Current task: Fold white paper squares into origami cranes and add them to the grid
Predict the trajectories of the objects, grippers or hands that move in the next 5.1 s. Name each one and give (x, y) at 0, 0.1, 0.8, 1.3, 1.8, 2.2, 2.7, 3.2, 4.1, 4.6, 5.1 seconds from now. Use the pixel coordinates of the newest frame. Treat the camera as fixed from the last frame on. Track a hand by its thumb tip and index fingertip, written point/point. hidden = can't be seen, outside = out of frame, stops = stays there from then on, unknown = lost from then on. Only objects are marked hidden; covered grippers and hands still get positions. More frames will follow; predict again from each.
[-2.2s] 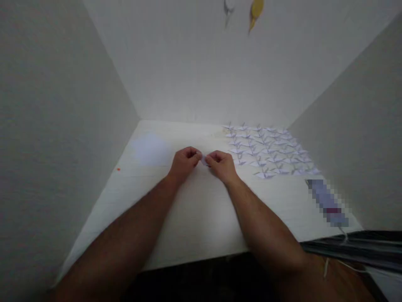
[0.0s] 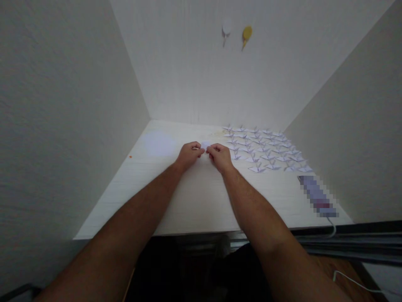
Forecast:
folded white origami paper: (205, 147) (206, 149) (205, 153) (203, 151) (205, 152) (203, 150) (203, 152) (205, 152) (208, 155) stops
right hand: (207, 148)/(207, 151) (208, 151)/(209, 154) (207, 152)/(207, 155) (205, 151)/(206, 154) (208, 152)/(210, 155) (203, 156)/(204, 160) (203, 158)/(205, 164) (205, 158)/(205, 163) (210, 151)/(211, 151) (210, 155)/(211, 152) (210, 155)/(209, 154)

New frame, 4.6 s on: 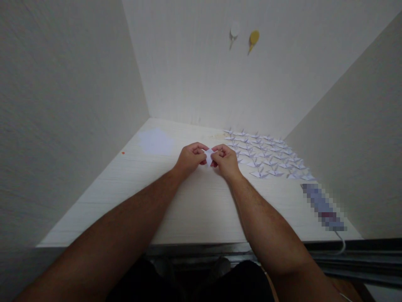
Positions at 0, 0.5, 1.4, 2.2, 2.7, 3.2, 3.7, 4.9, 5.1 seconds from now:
right hand: (212, 156)/(212, 153) (211, 156)/(210, 154) (209, 152)/(209, 153) (209, 153)/(209, 154) (209, 154)/(209, 156) (207, 157)/(208, 162) (209, 153)/(209, 158) (209, 155)/(210, 150) (209, 155)/(210, 150)

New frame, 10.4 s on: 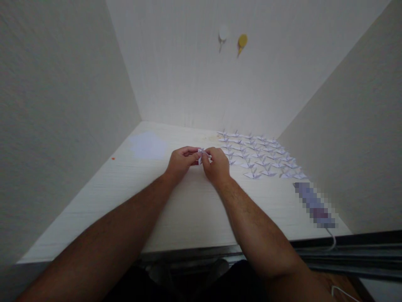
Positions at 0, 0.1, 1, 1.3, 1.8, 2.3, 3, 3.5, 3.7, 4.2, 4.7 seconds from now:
left hand: (203, 153)/(201, 151) (203, 153)/(201, 151) (201, 153)/(201, 153) (200, 152)/(201, 153) (204, 155)/(203, 156) (203, 155)/(203, 158) (203, 155)/(203, 159) (199, 151)/(201, 149) (200, 150)/(202, 151) (202, 153)/(201, 154) (202, 151)/(199, 154)

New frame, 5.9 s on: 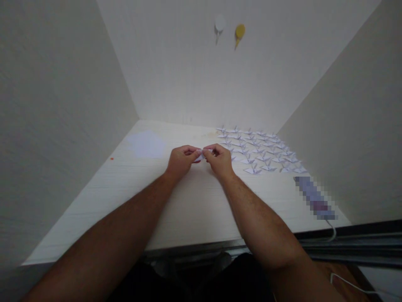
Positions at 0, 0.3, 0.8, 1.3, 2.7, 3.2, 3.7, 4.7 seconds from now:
right hand: (203, 151)/(203, 151) (205, 150)/(205, 153) (207, 148)/(207, 152) (202, 151)/(203, 150) (202, 150)/(202, 152) (198, 156)/(200, 158) stops

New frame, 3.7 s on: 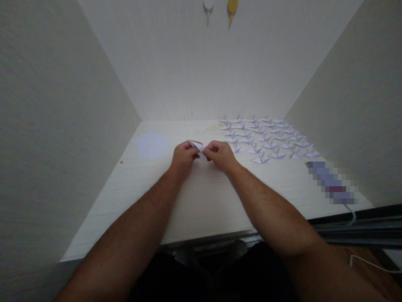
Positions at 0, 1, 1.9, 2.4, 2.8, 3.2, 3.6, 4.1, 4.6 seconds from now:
folded white origami paper: (199, 148) (202, 151) (200, 153) (200, 154) (203, 160) (210, 174) (214, 181) (211, 177) (205, 151)
left hand: (203, 148)/(201, 146) (203, 145)/(201, 148) (200, 144)/(199, 148) (199, 151)/(199, 152) (205, 153)/(202, 156) (212, 173)/(207, 171) (217, 181)/(211, 176) (214, 175)/(209, 170) (207, 152)/(201, 148)
right hand: (203, 151)/(206, 154) (204, 148)/(208, 152) (202, 150)/(206, 153) (203, 153)/(207, 158) (203, 156)/(208, 160) (211, 171)/(214, 174) (216, 179)/(219, 179) (213, 174)/(218, 177) (206, 149)/(209, 153)

